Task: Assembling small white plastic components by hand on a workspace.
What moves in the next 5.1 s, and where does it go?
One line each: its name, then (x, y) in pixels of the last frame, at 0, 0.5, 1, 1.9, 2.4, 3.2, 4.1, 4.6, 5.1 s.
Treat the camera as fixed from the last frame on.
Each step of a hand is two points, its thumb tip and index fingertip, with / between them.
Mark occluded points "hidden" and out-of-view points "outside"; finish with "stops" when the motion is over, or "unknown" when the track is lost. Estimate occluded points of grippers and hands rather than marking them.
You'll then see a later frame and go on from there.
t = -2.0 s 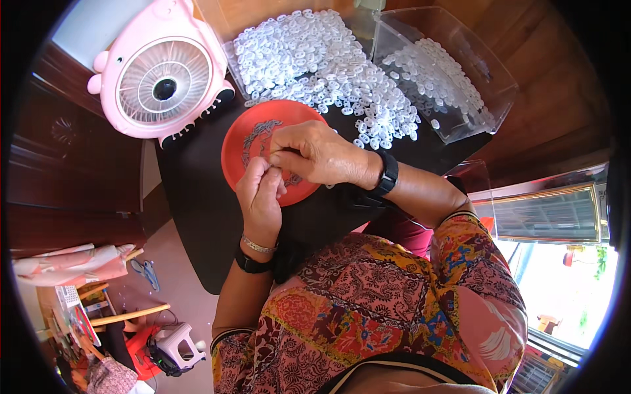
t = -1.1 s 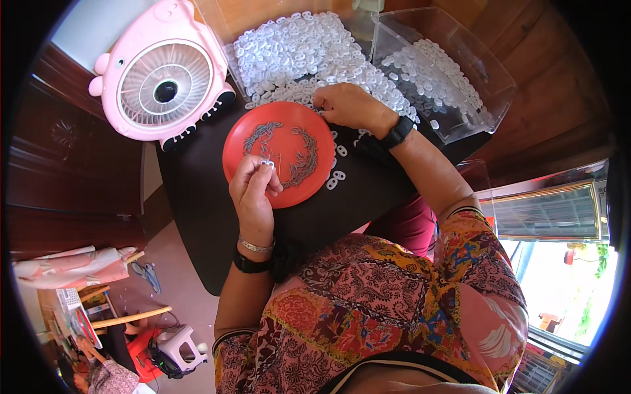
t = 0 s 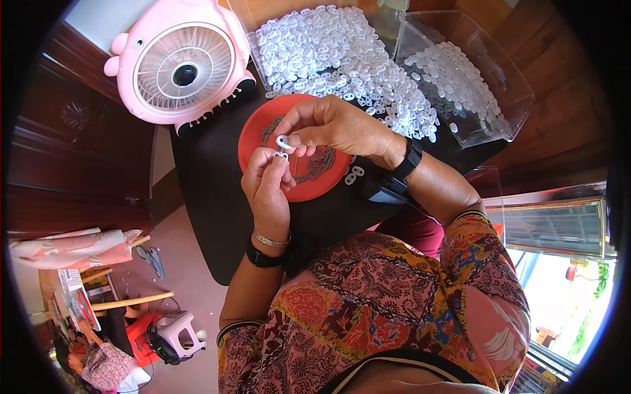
right hand: (290, 142)/(279, 138) (292, 154)/(280, 146) (297, 166)/(280, 150) (292, 171)/(285, 156) (396, 42)/(400, 27) (362, 98)/(365, 96) (295, 157)/(295, 148) (299, 161)/(294, 151) (310, 160)/(306, 156)

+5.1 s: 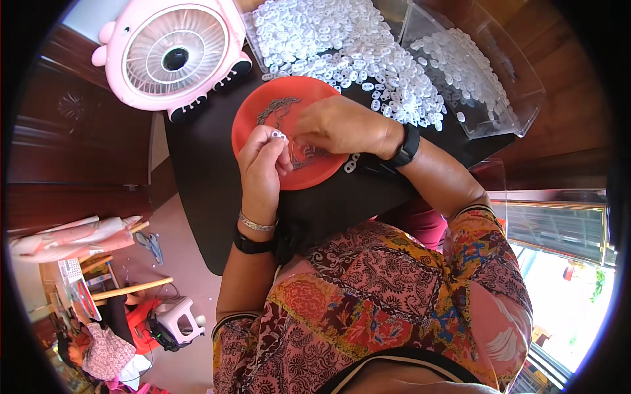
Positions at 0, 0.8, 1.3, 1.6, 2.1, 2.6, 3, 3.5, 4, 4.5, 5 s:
white plastic two-hole piece: (279, 135) (283, 139) (287, 141) (287, 140) (289, 147) (279, 140) (283, 141) (284, 141) (272, 139) stops
white plastic oval piece: hidden hidden hidden hidden hidden hidden hidden (301, 105) (282, 131) (285, 123) (276, 140)
left hand: (277, 136)/(284, 145) (279, 138)/(288, 149) (287, 142)/(288, 154) (287, 142)/(289, 154) (290, 148)/(292, 159) (277, 141)/(284, 150) (279, 142)/(287, 152) (280, 143)/(290, 149) (266, 141)/(279, 143) stops
right hand: (308, 144)/(304, 140) (283, 123)/(288, 132) (287, 134)/(293, 138) (288, 130)/(293, 134) (291, 140)/(296, 140) (329, 70)/(332, 69) (347, 77)/(348, 76) (301, 99)/(294, 96) (288, 129)/(285, 127) (290, 121)/(282, 118) (289, 140)/(279, 136)

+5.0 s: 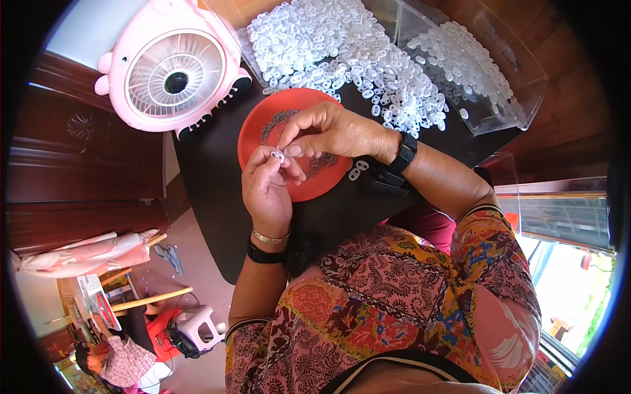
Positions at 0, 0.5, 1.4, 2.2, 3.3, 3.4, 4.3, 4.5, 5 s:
white plastic oval piece: (279, 155) (290, 137) (289, 140) (291, 141) (285, 147) (282, 146) (288, 155) (290, 155) hidden
right hand: (292, 154)/(282, 151) (293, 132)/(284, 131) (293, 140)/(287, 137) (293, 137)/(289, 136) (291, 154)/(286, 148) (291, 161)/(284, 150) (291, 169)/(283, 152) (293, 170)/(286, 155) (290, 175)/(282, 160)

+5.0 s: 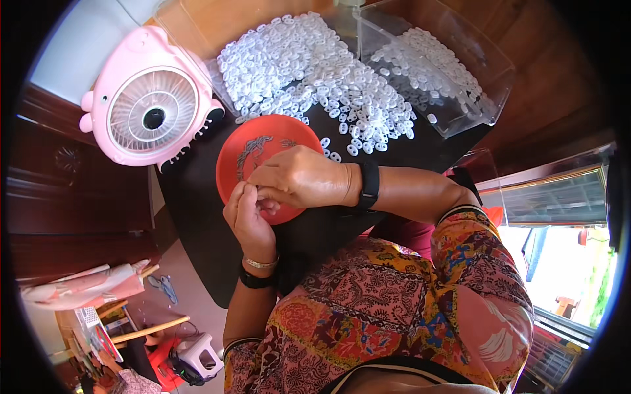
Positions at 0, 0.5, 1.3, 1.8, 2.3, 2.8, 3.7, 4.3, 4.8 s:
white plastic two-hole piece: hidden hidden hidden (323, 109) (272, 177) (257, 173) stops
left hand: (248, 184)/(264, 191) (248, 182)/(265, 187) (251, 179)/(267, 187) (254, 177)/(269, 183) (263, 175)/(272, 180) (257, 175)/(268, 179) (252, 178)/(260, 184) (252, 175)/(262, 178) (254, 176)/(264, 180)
right hand: (267, 198)/(259, 184) (343, 43)/(346, 20) (346, 110)/(344, 108) (330, 111)/(331, 106) (275, 173)/(277, 167) (263, 171)/(266, 165) (281, 173)/(273, 166) (258, 156)/(257, 160) (256, 164)/(261, 169)

